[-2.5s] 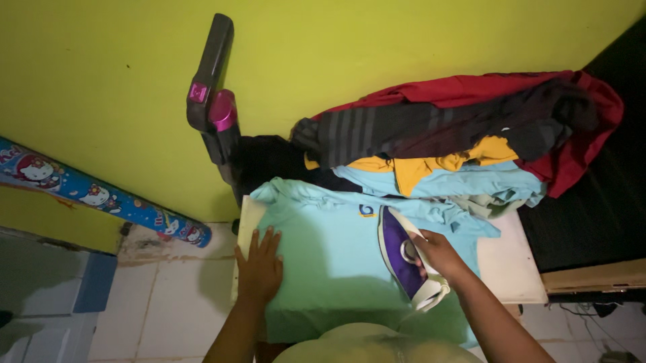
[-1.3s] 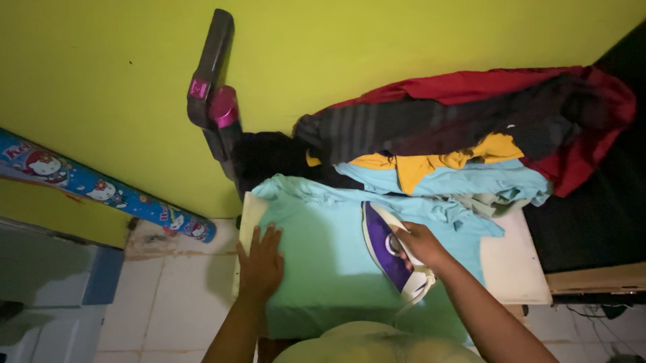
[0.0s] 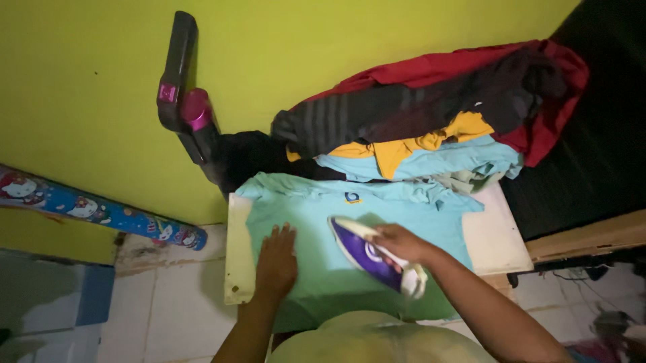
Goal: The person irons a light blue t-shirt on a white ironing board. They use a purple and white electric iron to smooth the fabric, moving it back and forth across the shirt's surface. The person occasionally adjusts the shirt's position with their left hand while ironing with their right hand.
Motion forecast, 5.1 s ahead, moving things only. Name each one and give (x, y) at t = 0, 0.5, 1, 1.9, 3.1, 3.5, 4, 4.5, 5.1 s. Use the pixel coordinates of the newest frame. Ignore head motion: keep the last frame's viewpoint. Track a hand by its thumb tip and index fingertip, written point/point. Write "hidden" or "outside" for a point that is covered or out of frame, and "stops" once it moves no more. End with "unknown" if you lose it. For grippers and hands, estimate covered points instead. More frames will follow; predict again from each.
purple and white electric iron: (373, 254) (367, 260) (366, 256) (373, 236) (396, 221) (398, 231) (395, 239) (400, 237) (424, 232)
right hand: (369, 239)/(371, 248) (364, 247)/(362, 249) (359, 242)/(357, 238) (368, 221)/(369, 225) (389, 213)/(413, 209) (410, 203)/(421, 209) (398, 234)/(411, 223) (395, 228)/(417, 227) (420, 215)/(440, 217)

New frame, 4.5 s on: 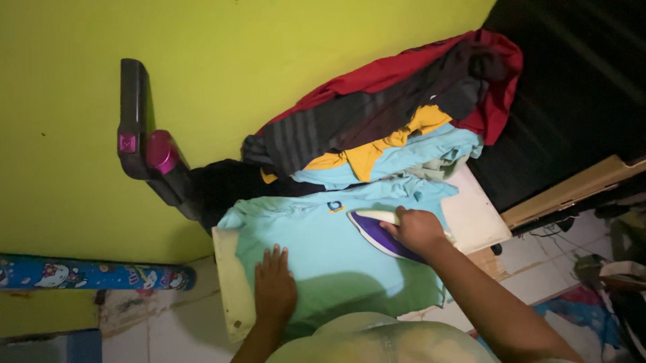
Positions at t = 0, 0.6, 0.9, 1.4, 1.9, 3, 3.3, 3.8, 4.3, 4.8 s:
purple and white electric iron: (389, 234) (410, 223) (433, 228) (404, 214) (399, 243) (410, 257) (385, 223) (402, 258) (397, 240) (391, 227)
left hand: (289, 274)/(283, 249) (289, 274)/(284, 249) (289, 274)/(285, 250) (290, 274)/(286, 250) (289, 274)/(285, 248) (303, 273)/(295, 246) (341, 276)/(329, 249) (336, 275)/(325, 248) (340, 279)/(327, 250) (340, 280)/(327, 250)
right hand: (383, 226)/(403, 221) (403, 208)/(422, 207) (429, 209)/(448, 213) (395, 200)/(413, 200) (390, 238)/(408, 230) (408, 255)/(421, 242) (380, 219)/(393, 210) (399, 259)/(406, 244) (394, 239)/(406, 227) (385, 225)/(399, 214)

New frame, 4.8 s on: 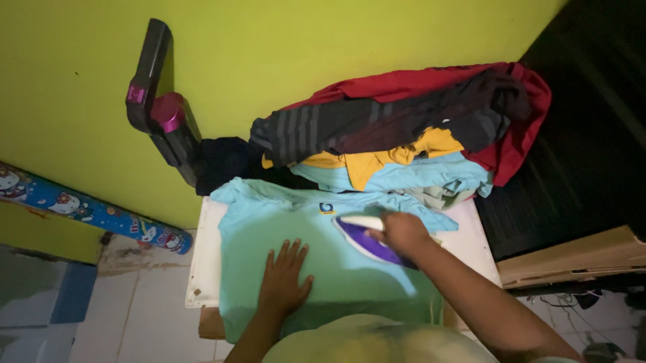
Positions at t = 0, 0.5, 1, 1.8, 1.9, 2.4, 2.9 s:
purple and white electric iron: (373, 239) (386, 286) (374, 237) (376, 275) (376, 282) (378, 248) (379, 224)
right hand: (367, 235)/(385, 228) (386, 292)/(402, 274) (369, 230)/(387, 223) (372, 276)/(388, 260) (376, 286)/(388, 267) (374, 245)/(390, 238) (373, 218)/(389, 208)

